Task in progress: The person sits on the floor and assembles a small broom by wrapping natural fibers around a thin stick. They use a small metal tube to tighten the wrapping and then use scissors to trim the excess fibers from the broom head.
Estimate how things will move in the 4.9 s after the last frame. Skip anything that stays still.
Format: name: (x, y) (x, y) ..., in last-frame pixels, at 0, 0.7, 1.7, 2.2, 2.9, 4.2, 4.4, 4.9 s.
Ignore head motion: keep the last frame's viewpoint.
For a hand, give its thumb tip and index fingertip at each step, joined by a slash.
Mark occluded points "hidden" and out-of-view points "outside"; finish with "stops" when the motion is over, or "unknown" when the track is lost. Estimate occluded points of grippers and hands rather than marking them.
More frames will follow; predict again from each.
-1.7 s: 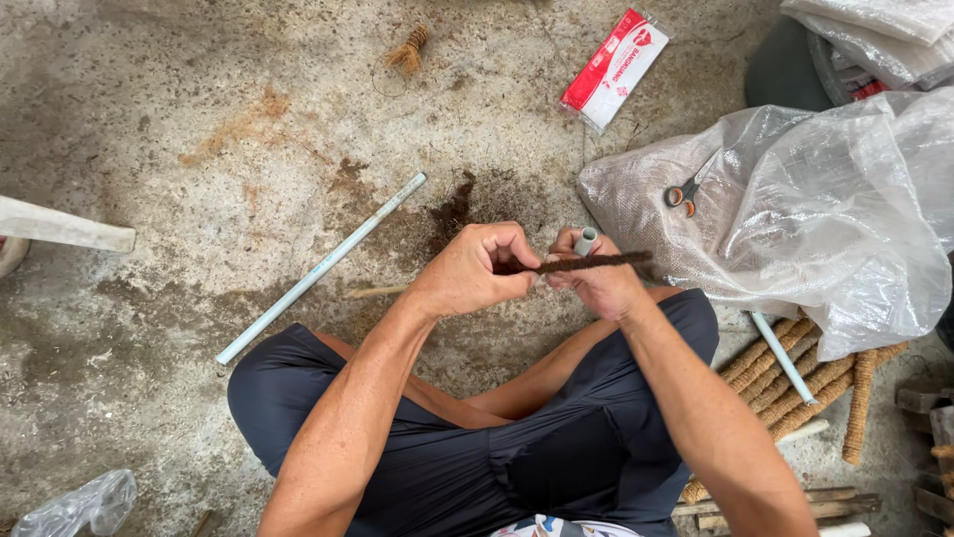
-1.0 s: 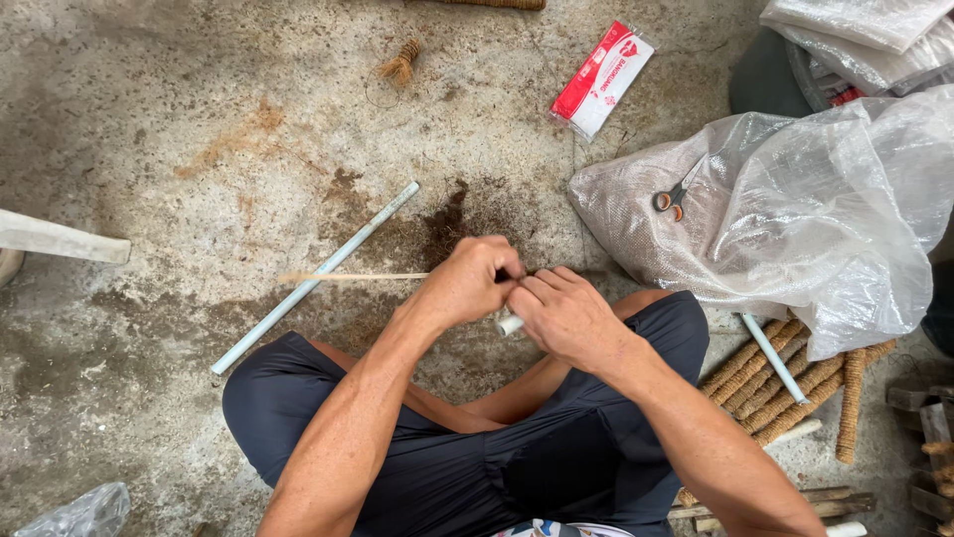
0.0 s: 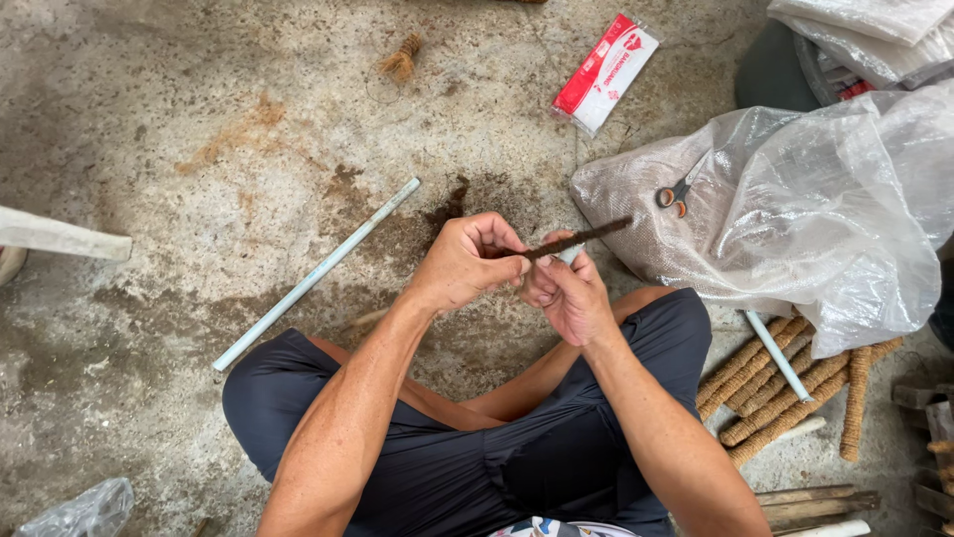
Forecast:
thin wooden stick wrapped in dark fiber: (507, 261) (515, 255) (517, 254) (514, 254) (514, 249) (475, 247) (471, 256) (496, 280)
short pale tube wound with black thread: (563, 263) (580, 255) (580, 250) (580, 250) (582, 248) (523, 285) (529, 291) (583, 254)
left hand: (523, 265)/(519, 255) (519, 245)/(530, 226) (526, 256)/(532, 248) (533, 255)/(545, 231) (534, 251)/(540, 248) (519, 241)/(523, 229) (520, 262)/(526, 250) (538, 300)/(539, 297)
right hand: (545, 261)/(546, 254) (556, 251)/(548, 244) (552, 250)/(554, 254) (555, 249)/(554, 246) (552, 248)/(549, 249) (510, 288)/(522, 278) (525, 289)/(531, 280) (552, 277)/(577, 270)

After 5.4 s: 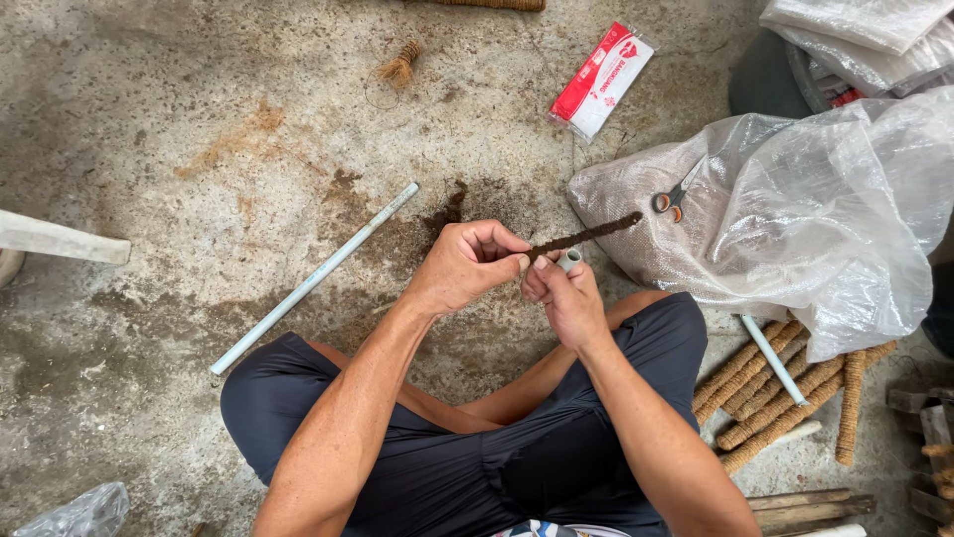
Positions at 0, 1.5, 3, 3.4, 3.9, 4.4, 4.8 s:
thin wooden stick wrapped in dark fiber: (504, 260) (499, 270) (485, 269) (493, 274) (507, 272) (476, 262) (483, 270)
short pale tube wound with black thread: (565, 268) (577, 268) (606, 268) (622, 257) (604, 264) (552, 308) (564, 305)
left hand: (524, 261)/(529, 253) (536, 277)/(533, 272) (533, 295)/(530, 302) (542, 305)/(539, 308) (546, 281)/(544, 278) (532, 262)/(528, 261) (532, 292)/(531, 292)
right hand: (539, 262)/(542, 274) (558, 276)/(571, 282) (577, 272)/(602, 272) (588, 275)/(618, 270) (581, 266)/(593, 279) (531, 305)/(543, 305) (558, 303)/(557, 295)

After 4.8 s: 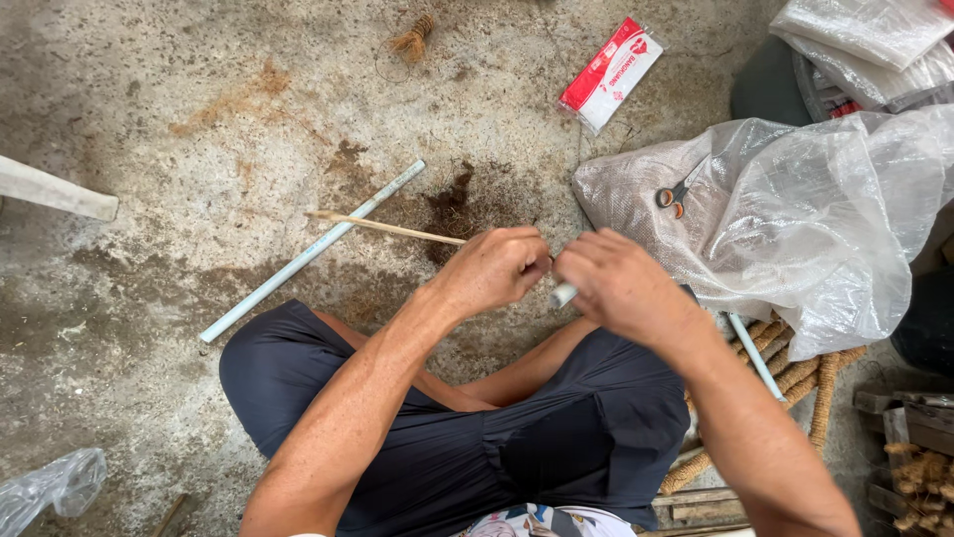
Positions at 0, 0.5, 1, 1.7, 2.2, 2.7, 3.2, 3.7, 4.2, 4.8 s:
thin wooden stick wrapped in dark fiber: (492, 249) (519, 256) (507, 240) (501, 270) (519, 258) (505, 240) (489, 256) (511, 242) (487, 242) (512, 264)
short pale tube wound with black thread: (575, 288) (601, 231) (567, 282) (587, 260) (583, 270) (556, 292) (587, 251) (591, 245) (544, 300) (607, 242)
left hand: (539, 274)/(538, 274) (553, 279)/(548, 266) (539, 240)/(538, 230) (534, 296)/(537, 295) (554, 272)/(555, 255) (536, 240)/(533, 237) (531, 281)/(535, 285) (541, 245)/(537, 242) (526, 242)/(528, 240) (543, 286)/(544, 284)
right hand: (568, 286)/(571, 277) (571, 250)/(592, 245) (538, 272)/(549, 287) (563, 281)/(584, 274) (570, 261)/(572, 270) (530, 291)/(547, 288) (566, 261)/(581, 252) (565, 246)/(582, 255) (526, 296)/(538, 296) (567, 259)/(600, 262)

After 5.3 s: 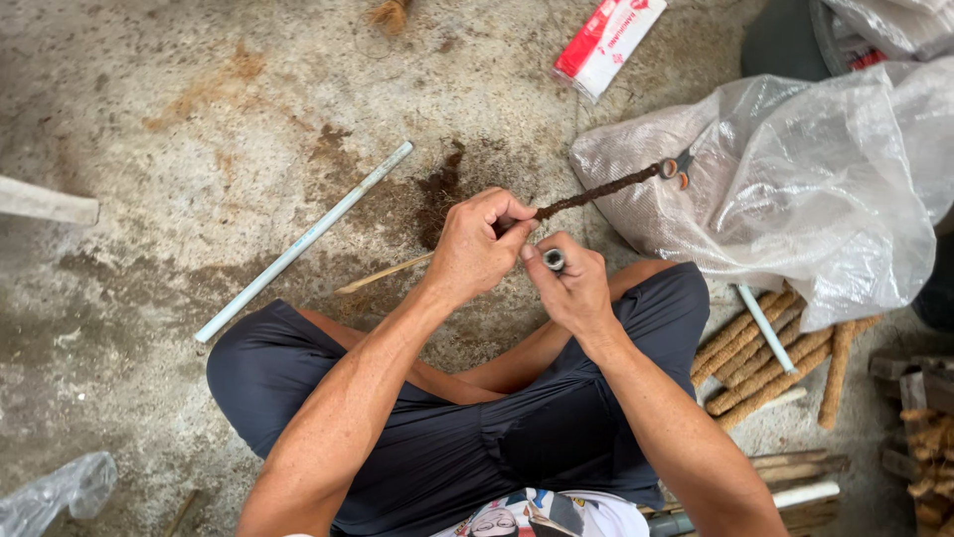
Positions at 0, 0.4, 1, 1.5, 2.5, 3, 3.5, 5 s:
thin wooden stick wrapped in dark fiber: (499, 228) (472, 231) (517, 251) (502, 231) (524, 250) (515, 244) (517, 249) (498, 231)
short pale tube wound with black thread: (555, 263) (536, 299) (606, 222) (543, 283) (589, 252) (564, 265) (574, 255) (553, 267)
left hand: (529, 223)/(526, 219) (511, 231)/(520, 229) (549, 267)/(547, 266) (529, 233)/(537, 217) (550, 250)/(548, 249) (535, 244)/(536, 235) (536, 241)/(542, 232) (522, 234)/(526, 216)
right hand: (529, 253)/(540, 263) (534, 295)/(541, 286) (569, 235)/(602, 238) (522, 280)/(539, 278) (565, 249)/(572, 262) (540, 255)/(547, 267) (550, 249)/(559, 261) (521, 261)/(542, 276)

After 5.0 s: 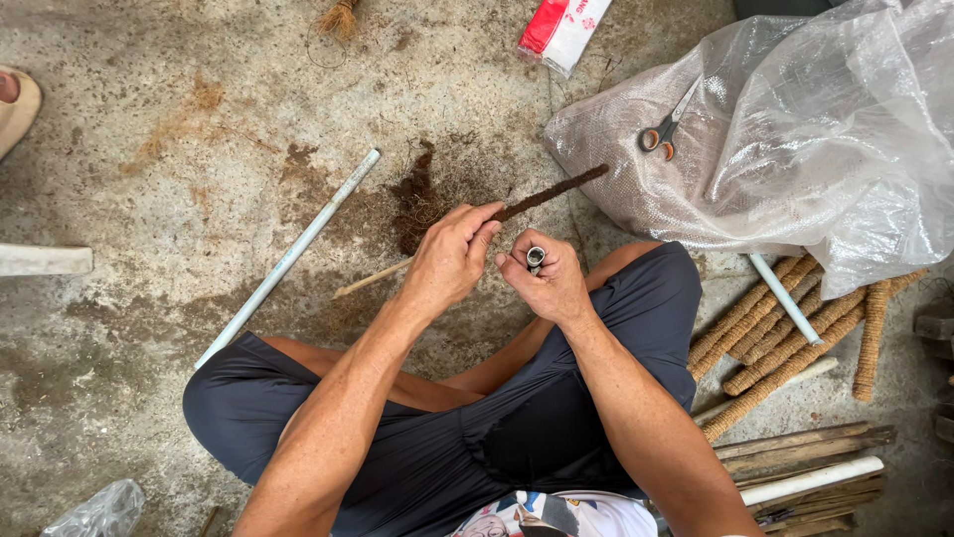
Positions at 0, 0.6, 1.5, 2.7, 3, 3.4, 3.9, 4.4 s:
thin wooden stick wrapped in dark fiber: (471, 231) (457, 223) (460, 225) (428, 242) (427, 247) (464, 244) (445, 247) (427, 243)
short pale tube wound with black thread: (535, 261) (523, 267) (536, 263) (508, 290) (532, 266) (546, 242) (505, 278) (505, 288)
left hand: (496, 231)/(500, 210) (483, 215)/(481, 201) (461, 197)/(483, 202) (469, 247)/(481, 240) (468, 271)/(483, 269) (489, 254)/(495, 247) (485, 234)/(485, 225) (469, 255)/(479, 252)
right hand: (500, 259)/(524, 272) (493, 265)/(512, 275) (502, 258)/(529, 274) (488, 267)/(507, 285) (497, 257)/(524, 263) (513, 247)/(529, 255) (488, 280)/(500, 276) (495, 280)/(499, 278)

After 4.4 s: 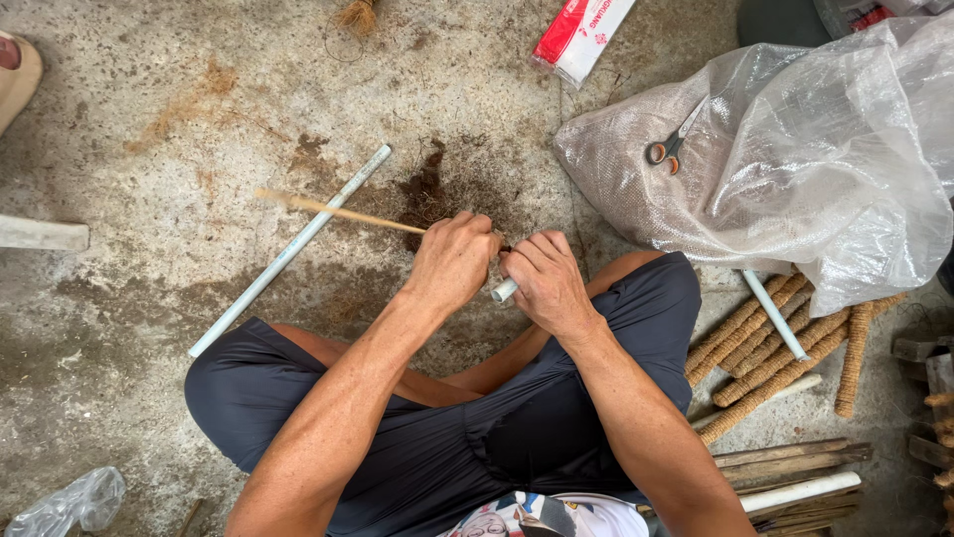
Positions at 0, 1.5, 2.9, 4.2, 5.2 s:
thin wooden stick wrapped in dark fiber: (440, 234) (503, 236) (511, 237) (503, 243) (497, 241)
short pale tube wound with black thread: (516, 283) (561, 228) (572, 233) (576, 220) (539, 224)
left hand: (481, 249)/(490, 247) (511, 225)/(520, 217) (517, 230)/(510, 185) (523, 247)/(539, 199) (519, 253)/(539, 199)
right hand: (506, 275)/(511, 273) (548, 223)/(544, 221) (561, 223)/(564, 217) (575, 217)/(580, 210) (529, 245)/(572, 182)

